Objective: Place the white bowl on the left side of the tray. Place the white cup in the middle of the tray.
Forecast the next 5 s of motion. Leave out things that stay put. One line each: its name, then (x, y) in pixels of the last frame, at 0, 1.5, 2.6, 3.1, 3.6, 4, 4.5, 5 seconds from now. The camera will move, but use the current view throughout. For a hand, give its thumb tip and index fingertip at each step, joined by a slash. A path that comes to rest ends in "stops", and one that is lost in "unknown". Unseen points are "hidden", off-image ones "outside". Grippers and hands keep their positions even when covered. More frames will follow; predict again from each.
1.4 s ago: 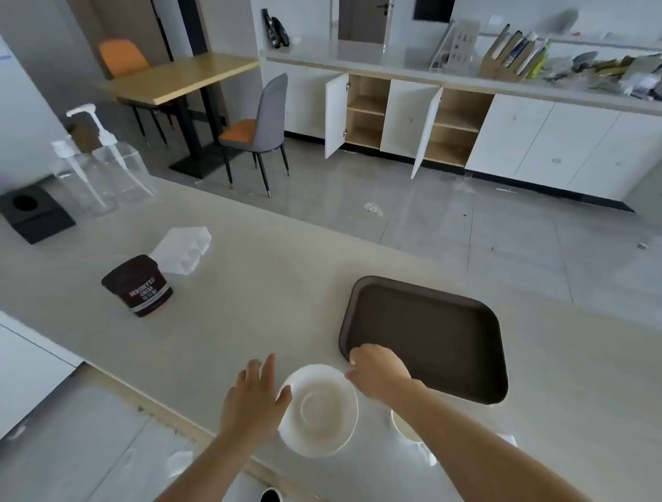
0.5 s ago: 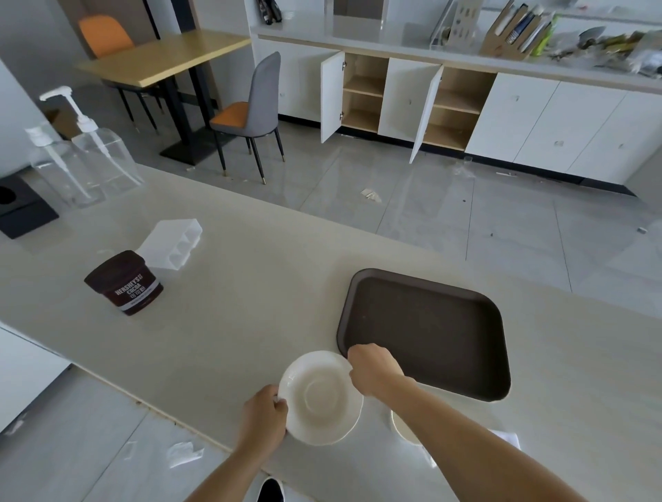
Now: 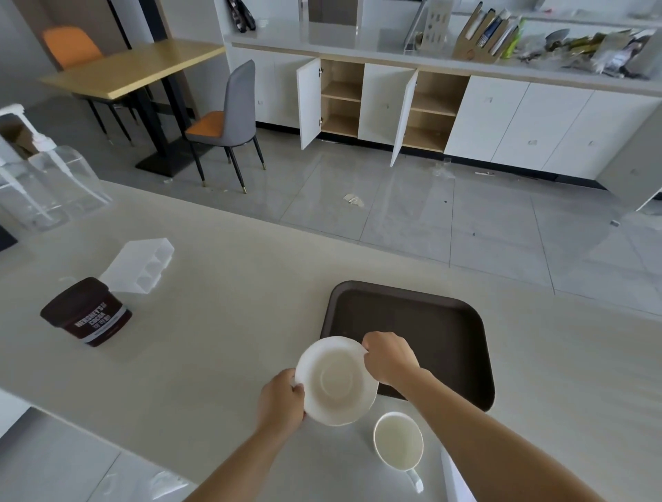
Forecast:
white shallow bowl: (336, 380) (356, 350) stops
white cup with handle: (398, 442) (398, 442) (398, 442) (398, 442) (398, 433) (412, 395) (415, 365) (416, 365)
left hand: (294, 388)/(307, 383) (319, 345)/(322, 341) (301, 386)/(294, 367) stops
right hand: (381, 357)/(374, 358) (392, 333)/(383, 331) (415, 401)/(414, 402) (403, 484)/(426, 457) (420, 454)/(420, 457) (442, 402)/(437, 398) (442, 367)/(438, 365) (443, 367)/(438, 363)

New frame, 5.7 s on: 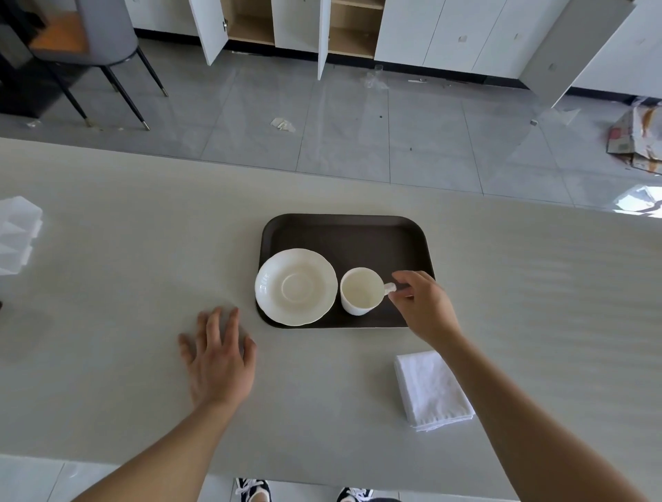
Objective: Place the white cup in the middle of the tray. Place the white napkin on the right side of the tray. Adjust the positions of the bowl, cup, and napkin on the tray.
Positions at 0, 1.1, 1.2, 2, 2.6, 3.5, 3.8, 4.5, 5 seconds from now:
folded white napkin: (433, 389) (433, 389) (433, 389) (443, 283) (420, 276) (417, 278) (391, 260) stops
right hand: (393, 293)/(395, 277) (437, 370)/(438, 335) (437, 370)/(437, 340) (452, 269)/(462, 266) (436, 277)/(446, 277) (434, 278)/(443, 260) (407, 259)/(408, 245) (325, 247)/(331, 245) (318, 256)/(320, 258)

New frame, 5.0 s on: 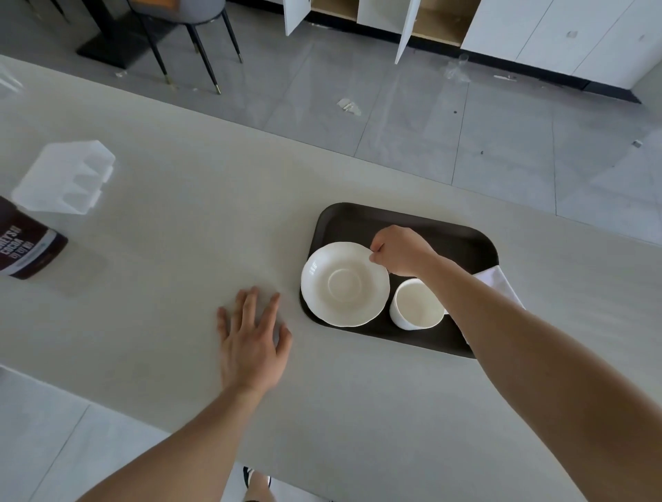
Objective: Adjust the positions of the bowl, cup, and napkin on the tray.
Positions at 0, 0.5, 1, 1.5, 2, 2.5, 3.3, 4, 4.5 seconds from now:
white shallow bowl: (344, 284) (349, 274) (351, 241) (353, 236) stops
white cup with handle: (418, 305) (418, 305) (418, 305) (418, 305) (418, 305) (418, 305) (418, 305) (419, 295) (421, 259)
right hand: (373, 255)/(375, 257) (381, 247)/(376, 249) (392, 236)/(389, 234) (392, 244)/(393, 240) (389, 246)/(391, 242) (389, 246)/(390, 242) (475, 294)/(448, 289) (452, 297)/(446, 300) (446, 271)/(447, 276)

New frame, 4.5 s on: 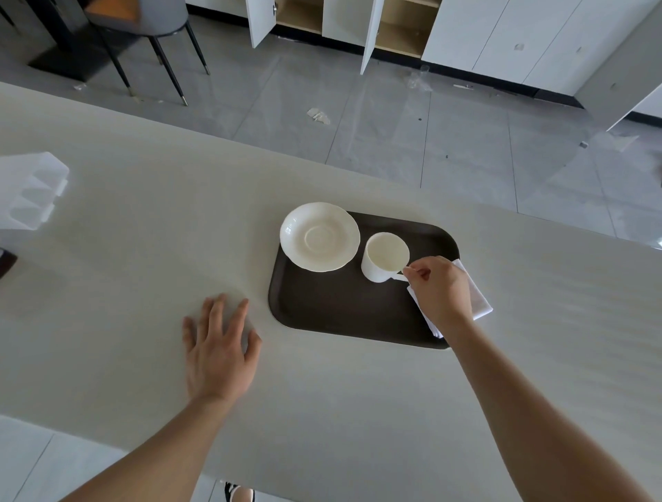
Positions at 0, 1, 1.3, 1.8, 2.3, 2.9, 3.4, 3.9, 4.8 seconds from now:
white cup with handle: (386, 257) (388, 240) stops
folded white napkin: (461, 297) (461, 297) (461, 297) (461, 297) (461, 297) (461, 297) (464, 302) (467, 297) (450, 265)
left hand: (247, 335)/(239, 306) (247, 335)/(240, 307) (248, 335)/(240, 306) (247, 335)/(240, 306) (247, 335)/(240, 307) (255, 336)/(244, 310) (433, 324)/(427, 309) (447, 330)/(441, 315) (403, 306)/(419, 297)
right hand: (409, 267)/(411, 272) (389, 258)/(395, 269) (386, 255)/(391, 267) (381, 255)/(385, 268) (379, 253)/(385, 267) (432, 282)/(426, 285) (482, 302)/(487, 294) (485, 314)/(480, 316) (455, 294)/(461, 277)

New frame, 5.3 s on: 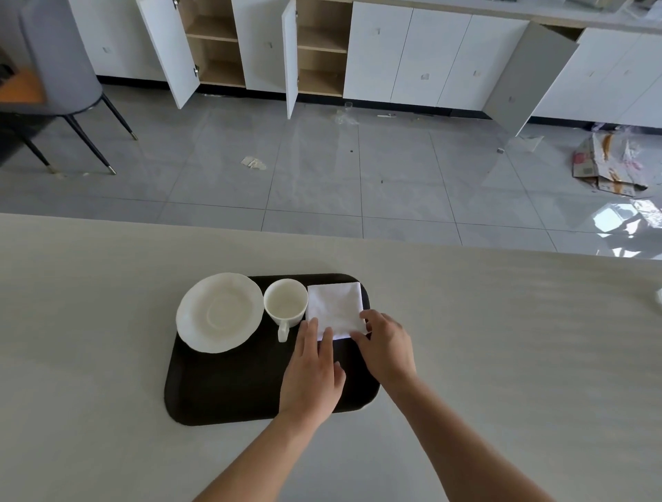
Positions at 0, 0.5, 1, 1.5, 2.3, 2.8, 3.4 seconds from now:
left hand: (333, 373)/(327, 339) (341, 367)/(328, 331) (337, 371)/(331, 334) (345, 364)/(334, 331) (346, 361)/(332, 320) (341, 367)/(330, 327) (337, 367)/(327, 327)
right hand: (357, 331)/(361, 311) (356, 326)/(361, 310) (356, 309)/(361, 287) (342, 309)/(338, 283) (351, 313)/(349, 288) (356, 331)/(354, 307) (360, 332)/(355, 308)

